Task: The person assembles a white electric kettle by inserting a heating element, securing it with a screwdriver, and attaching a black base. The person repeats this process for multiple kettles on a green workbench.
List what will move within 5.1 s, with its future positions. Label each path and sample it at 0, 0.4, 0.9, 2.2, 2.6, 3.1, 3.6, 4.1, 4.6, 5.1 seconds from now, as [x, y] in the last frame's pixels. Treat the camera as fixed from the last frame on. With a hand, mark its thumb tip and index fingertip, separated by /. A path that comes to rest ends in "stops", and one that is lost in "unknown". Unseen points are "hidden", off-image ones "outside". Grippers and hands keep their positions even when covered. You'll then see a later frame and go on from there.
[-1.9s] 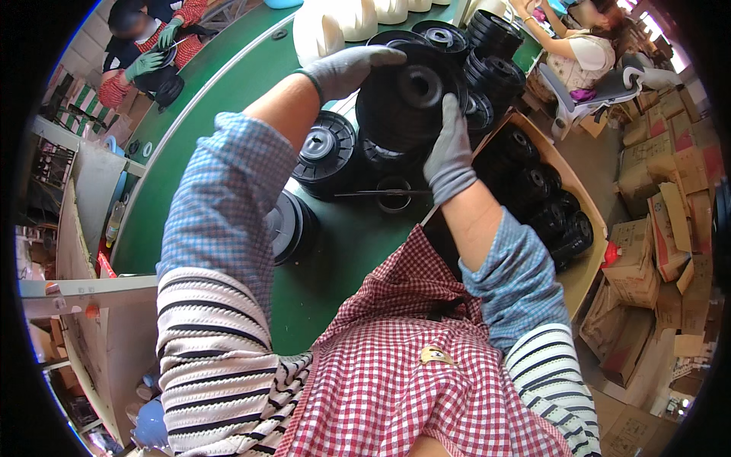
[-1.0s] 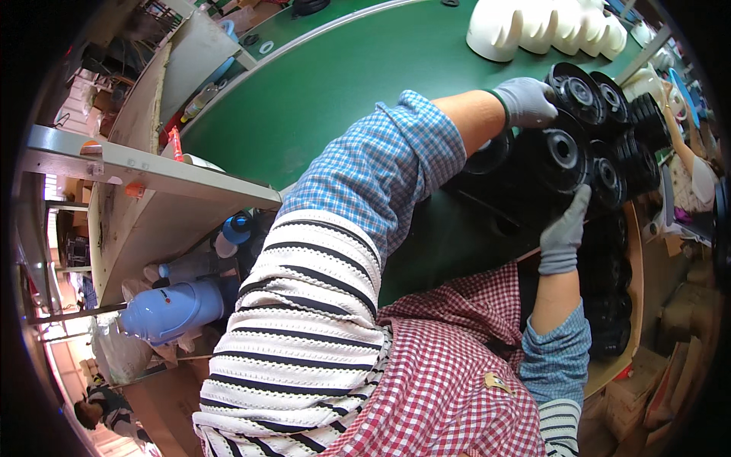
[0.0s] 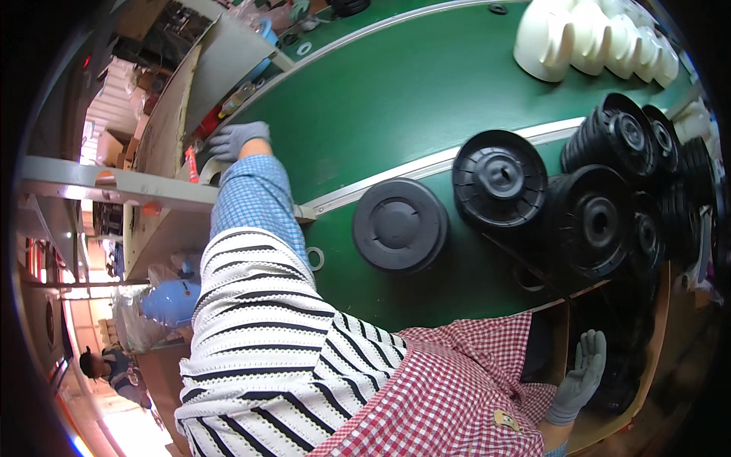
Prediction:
white kettle body: [214, 171] [228, 155] [516, 38] [545, 393] [508, 357] [451, 321] [454, 315] [520, 327] [525, 371] [510, 394]
black round base: [597, 221] [597, 221] [597, 221] [597, 221] [597, 221] [590, 203] [629, 300] [465, 455] outside outside
left hand: [250, 127]/[215, 134] [245, 131]/[230, 124] [360, 43]/[371, 19] [522, 366]/[553, 370] [503, 343]/[539, 354] [447, 292]/[481, 299] [450, 295]/[484, 304] [517, 336]/[542, 334] [521, 344]/[546, 351] [529, 365]/[544, 387]
right hand: [599, 359]/[598, 334] [573, 397]/[574, 377] [581, 404]/[599, 377] outside outside/[539, 418] [614, 220]/[629, 212] [646, 314]/[655, 278] outside/[468, 436] outside/[522, 433] outside

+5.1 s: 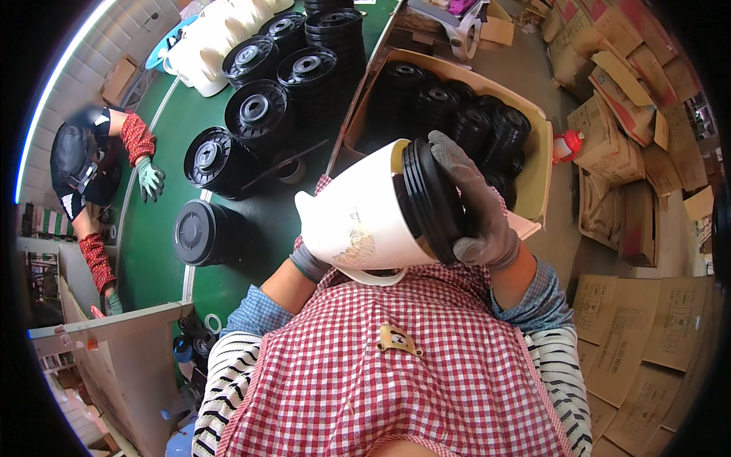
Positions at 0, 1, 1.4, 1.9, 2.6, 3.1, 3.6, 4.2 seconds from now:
white kettle body: [360, 214] [378, 206] [381, 224] [389, 208] [393, 204] [397, 205] [409, 230] [411, 222]
black round base: [434, 202] [463, 200] [465, 225] [478, 203] [475, 191] [484, 202] hidden hidden
left hand: [333, 187]/[371, 180] [341, 208]/[347, 176] [325, 181]/[371, 187] [323, 190]/[362, 179] [352, 192]/[376, 181] [347, 190]/[366, 166] [398, 199]/[395, 176] [402, 261]/[412, 215]
right hand: [447, 265]/[438, 161] [481, 229]/[455, 153] [447, 252]/[445, 162] [436, 218]/[448, 157] [465, 215]/[460, 155] [465, 223]/[459, 166] [433, 194]/[425, 164] [420, 263]/[424, 219]

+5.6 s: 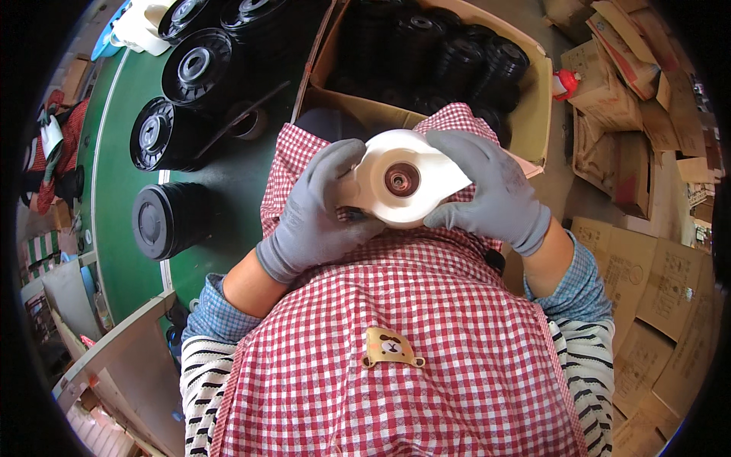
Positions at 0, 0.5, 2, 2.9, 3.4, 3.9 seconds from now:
white kettle body: [402, 179] [421, 183] [424, 147] stops
metal ring wrench with bar handle: [246, 120] [246, 120] [455, 111] [440, 111] [447, 61] [437, 92]
left hand: [375, 225]/[360, 147] [349, 162]/[381, 170] [418, 117]/[416, 107] [416, 84]/[406, 87] [488, 156]/[511, 128] [507, 193]/[507, 178]
right hand: [426, 226]/[431, 135] [457, 251]/[459, 183] [471, 125]/[452, 102] [466, 205]/[444, 96] [549, 88]/[444, 73] [410, 56]/[387, 90]

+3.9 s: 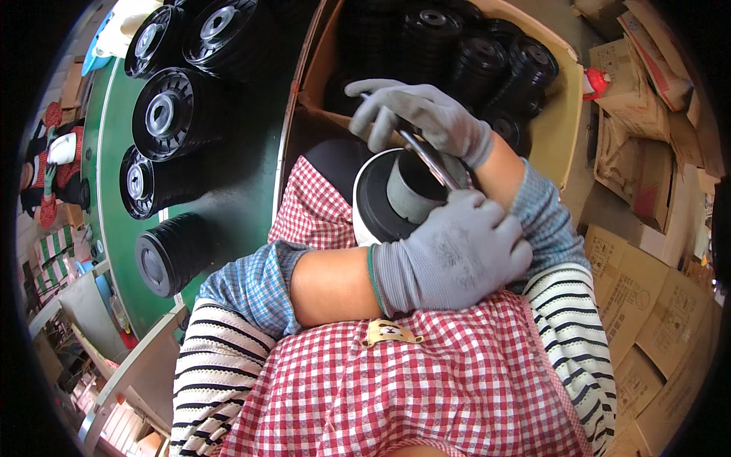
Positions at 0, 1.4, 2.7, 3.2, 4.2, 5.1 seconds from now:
white kettle body: [371, 211] [371, 211] [371, 211] [371, 211] [242, 271] [225, 274]
metal ring wrench with bar handle: [425, 174] [432, 167] [434, 189] [460, 141] [273, 159] [218, 195]
left hand: [502, 273]/[504, 257] [353, 167]/[370, 144] [390, 151]/[369, 167] [349, 196]/[363, 170] [228, 307]/[214, 284] [246, 317]/[236, 304]
right hand: [399, 103]/[374, 139] [467, 186]/[456, 197] [461, 200]/[450, 169] [494, 184]/[493, 137] [298, 163]/[281, 131] [250, 288]/[190, 240]

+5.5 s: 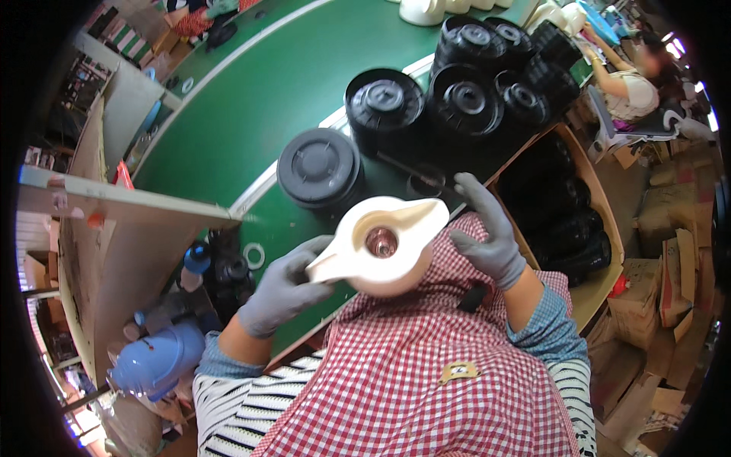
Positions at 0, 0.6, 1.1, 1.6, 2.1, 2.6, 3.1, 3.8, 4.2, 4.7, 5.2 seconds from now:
white kettle body: [383, 246] outside outside outside stops
white kettle body: hidden [148, 185] [148, 185] [148, 185] [148, 185] [148, 185] [182, 124] [242, 54] [606, 89] [544, 278] [520, 278]
left hand: [328, 285]/[333, 249] outside [370, 3]/outside [346, 30]/[342, 15] [228, 159]/[203, 143] [162, 173]/[135, 189] [144, 169]/[129, 175] [202, 84]/[202, 70] [490, 90]/[519, 78] [503, 276]/[536, 271] [497, 254]/[512, 252]
right hand: [450, 237]/[465, 182] [441, 245]/[443, 223] [438, 247]/[439, 223] [440, 240]/[443, 218] [519, 239]/[517, 228] [510, 246]/[506, 238] [505, 248]/[503, 240] [513, 239]/[512, 228] [618, 215]/[612, 180] [576, 278]/[570, 254] [608, 289]/[591, 244]

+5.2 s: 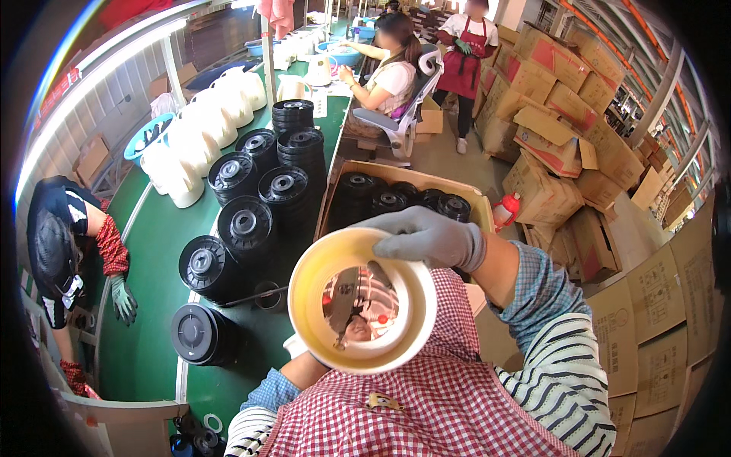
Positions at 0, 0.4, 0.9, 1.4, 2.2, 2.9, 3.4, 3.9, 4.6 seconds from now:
white kettle body: [362, 299] [357, 332] [339, 333] [290, 321] [265, 317] [320, 311] [335, 327] [344, 324] [344, 308]
black round base: [244, 222] [244, 222] [244, 222] [264, 216] [379, 362] [421, 308] [392, 302] [402, 298] [407, 289]
left hand: [348, 298]/[361, 286] [342, 323]/[355, 310] [314, 320]/[326, 305] [277, 326]/[288, 310] [252, 320]/[268, 302] [294, 304]/[326, 292] [308, 303]/[341, 295] [301, 301]/[336, 294] [288, 285]/[318, 286]
right hand: [377, 251]/[348, 239] [339, 281]/[311, 274] [282, 229]/[281, 230] [283, 206]/[293, 211] [386, 374]/[359, 356] [450, 321]/[396, 290] [416, 347]/[384, 265] [416, 332]/[390, 260] [398, 315]/[387, 252]

